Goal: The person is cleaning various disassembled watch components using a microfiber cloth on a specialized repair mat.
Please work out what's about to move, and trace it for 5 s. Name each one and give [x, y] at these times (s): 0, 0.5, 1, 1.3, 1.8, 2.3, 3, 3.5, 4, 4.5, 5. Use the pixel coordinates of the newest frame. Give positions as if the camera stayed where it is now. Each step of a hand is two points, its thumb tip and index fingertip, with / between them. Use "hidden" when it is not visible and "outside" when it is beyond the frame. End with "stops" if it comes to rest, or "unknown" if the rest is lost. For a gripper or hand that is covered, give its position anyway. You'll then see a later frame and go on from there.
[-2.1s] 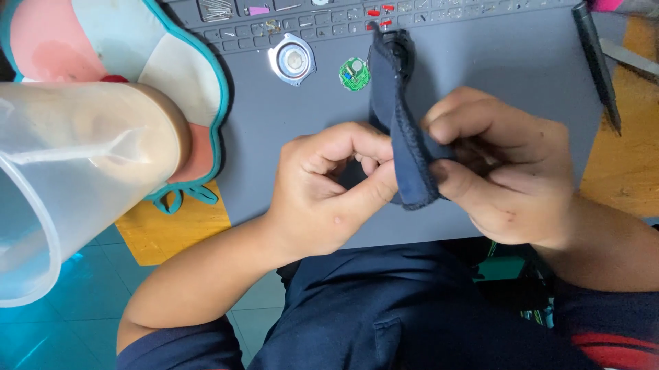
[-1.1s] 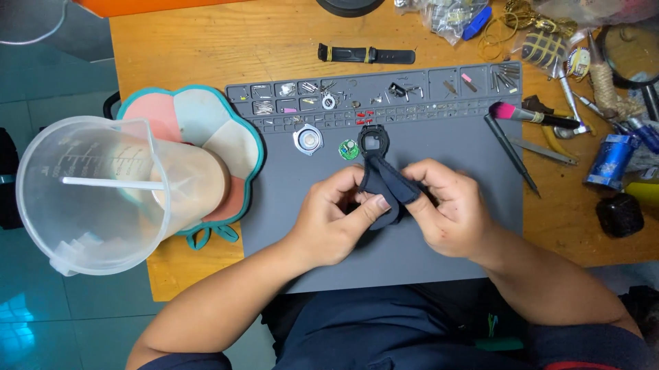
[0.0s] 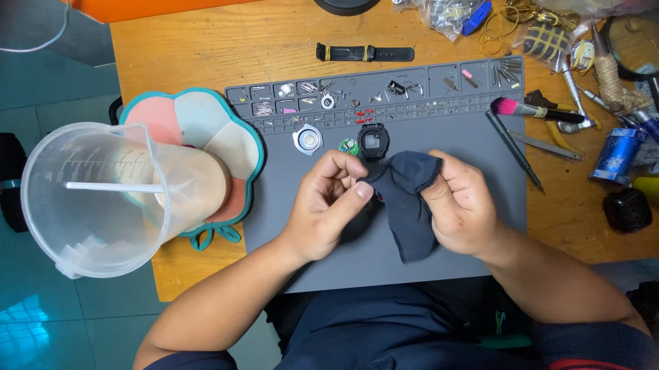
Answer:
dark navy microfiber cloth: [408, 199] [407, 207] [399, 199] [401, 203] [397, 203] [395, 206] [385, 202] [383, 204] [388, 212] [386, 214] [390, 206]
left hand: [365, 186]/[364, 174] [368, 195]/[366, 181] [371, 196]/[369, 182] [374, 199]/[373, 187] [344, 196]/[365, 177] [389, 210]/[393, 174] [375, 185]/[377, 185] [376, 195]/[376, 183] [379, 205]/[387, 194] [378, 212]/[388, 203] [382, 198]/[382, 200]
right hand: [414, 166]/[411, 199] [407, 182]/[394, 203] [405, 180]/[403, 179] [405, 190]/[405, 196] [387, 194]/[369, 195] [407, 179]/[393, 184] [390, 186]/[391, 192] [393, 194]/[393, 170] [389, 214]/[392, 190] [397, 212]/[392, 195] [394, 195]/[393, 202]

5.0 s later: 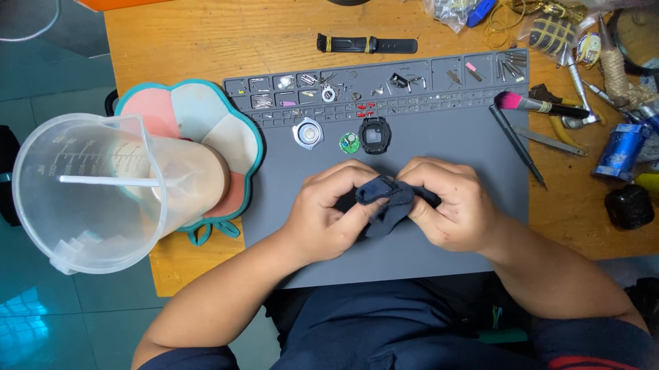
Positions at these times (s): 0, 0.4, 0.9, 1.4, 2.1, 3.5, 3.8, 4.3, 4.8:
dark navy microfiber cloth: [391, 201] [394, 200] [398, 223] [379, 194] [386, 198] [399, 192] [411, 213] [418, 221] [495, 152]
small rectangular watch LCD glass: hidden hidden hidden hidden hidden [410, 178] [400, 197] [397, 211] [387, 194]
left hand: [383, 193]/[383, 196] [385, 189]/[391, 180] [384, 202]/[395, 184] [358, 184]/[373, 172] [364, 189]/[378, 178] [387, 221]/[396, 213] [394, 208]/[395, 183] [404, 218]/[401, 196] [394, 209]/[381, 184]
right hand: [396, 190]/[395, 198] [394, 191]/[396, 190] [411, 192]/[411, 215] [394, 201]/[389, 183] [401, 182]/[389, 172] [408, 165]/[396, 178] [404, 183]/[405, 196] [399, 190]/[406, 214] [544, 116]/[518, 151]

